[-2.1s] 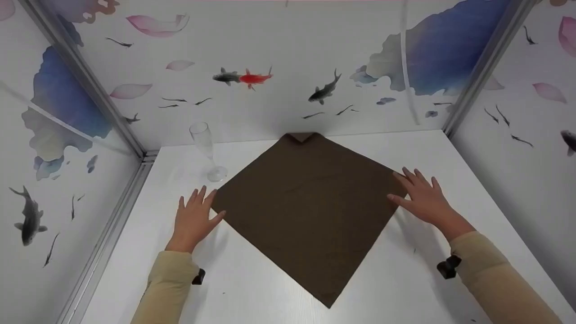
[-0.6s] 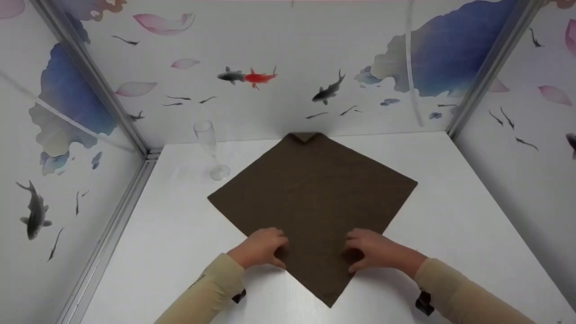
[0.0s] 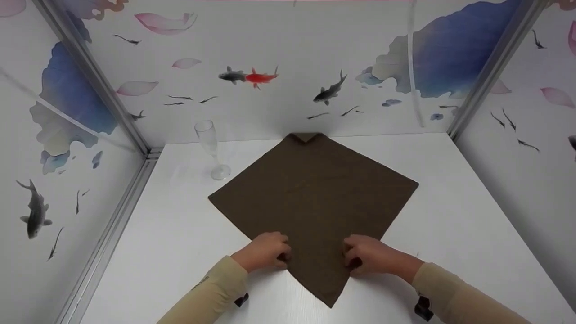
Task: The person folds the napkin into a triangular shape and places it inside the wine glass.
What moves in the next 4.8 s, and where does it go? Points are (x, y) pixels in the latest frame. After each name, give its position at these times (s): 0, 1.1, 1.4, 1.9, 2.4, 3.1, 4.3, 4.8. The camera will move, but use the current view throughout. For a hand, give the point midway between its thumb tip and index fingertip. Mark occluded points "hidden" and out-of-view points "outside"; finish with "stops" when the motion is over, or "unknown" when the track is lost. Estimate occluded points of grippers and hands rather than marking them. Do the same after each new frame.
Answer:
brown cloth napkin: (315, 203) (314, 198) (314, 196) (314, 193) (314, 194) (314, 203) (316, 219) (315, 212)
left hand: (290, 263) (291, 255) (293, 246) (291, 236) (291, 237) (289, 249) (287, 267) (289, 248)
right hand: (351, 271) (350, 245) (348, 238) (348, 227) (350, 231) (350, 243) (350, 264) (349, 239)

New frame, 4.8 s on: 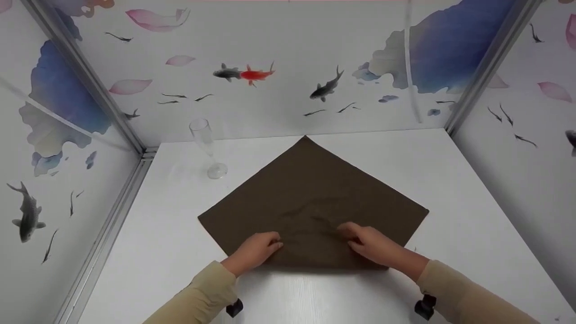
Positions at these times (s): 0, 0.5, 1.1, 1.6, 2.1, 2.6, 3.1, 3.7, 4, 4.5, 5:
brown cloth napkin: (312, 211) (312, 204) (311, 198) (309, 195) (310, 191) (310, 190) (310, 187) (309, 182) stops
left hand: (286, 246) (284, 214) (270, 200) (249, 203) (236, 200) (236, 195) (236, 191) (237, 185) (237, 186) (232, 189) (220, 197)
right hand: (347, 237) (340, 206) (332, 179) (329, 170) (328, 161) (323, 156) (320, 153) (317, 149) (318, 148) (339, 152) (367, 166)

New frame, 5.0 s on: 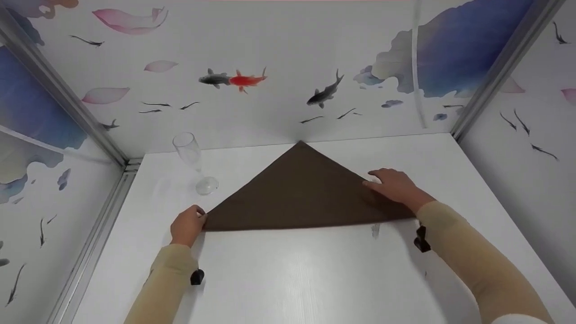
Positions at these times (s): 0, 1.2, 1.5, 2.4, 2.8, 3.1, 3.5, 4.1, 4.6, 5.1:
brown cloth napkin: (304, 196) (305, 197) (305, 199) (307, 212) (306, 215) (306, 216) (306, 216) (306, 216) (310, 215) (314, 210)
left hand: (210, 217) (194, 229) (194, 233) (189, 247) (189, 249) (189, 250) (194, 245) (201, 244) (206, 249) (216, 252)
right hand: (370, 180) (430, 215) (432, 219) (440, 232) (441, 234) (440, 234) (428, 227) (404, 245) (405, 243) (406, 227)

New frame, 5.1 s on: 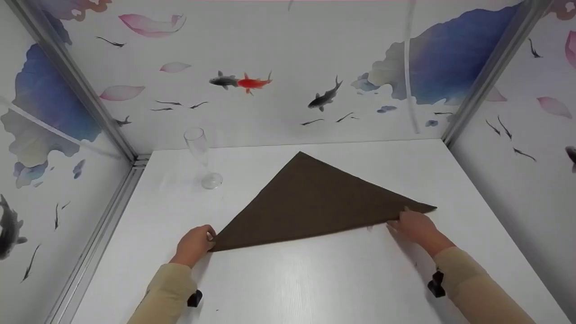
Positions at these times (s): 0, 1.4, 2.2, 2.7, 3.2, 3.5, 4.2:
brown cloth napkin: (312, 204) (320, 199) (322, 199) stops
left hand: (219, 241) (252, 241) (261, 247) (261, 248) (262, 249) (265, 252) (279, 244)
right hand: (399, 222) (402, 203) (374, 200) (360, 210) (359, 211) (359, 208) (361, 202)

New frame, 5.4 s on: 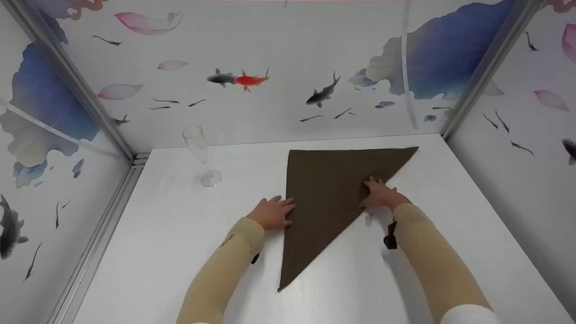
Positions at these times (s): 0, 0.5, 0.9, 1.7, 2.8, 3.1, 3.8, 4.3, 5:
brown cloth napkin: (328, 195) (334, 197) (336, 200) (335, 200) (336, 203) (337, 204) (338, 205) (340, 206) (343, 206)
left hand: (298, 214) (304, 217) (307, 222) (307, 213) (303, 207) (302, 210) (297, 216) (298, 222) (300, 227)
right hand: (365, 194) (374, 193) (374, 198) (360, 215) (347, 239) (350, 239) (359, 236) (364, 234) (371, 229)

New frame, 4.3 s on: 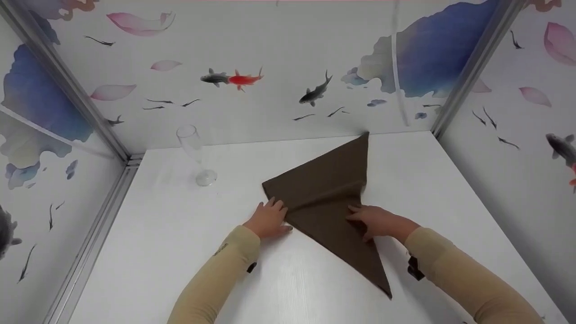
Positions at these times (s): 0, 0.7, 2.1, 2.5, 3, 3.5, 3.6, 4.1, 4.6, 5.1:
brown cloth napkin: (334, 202) (337, 203) (330, 203) (325, 204) (319, 205) stops
left hand: (293, 219) (295, 224) (291, 229) (287, 231) (286, 232) (287, 228) (287, 223) (293, 213) (293, 215) (289, 218)
right hand: (358, 230) (365, 224) (353, 218) (351, 215) (349, 214) (346, 217) (345, 218) (338, 227) (343, 226) (347, 224)

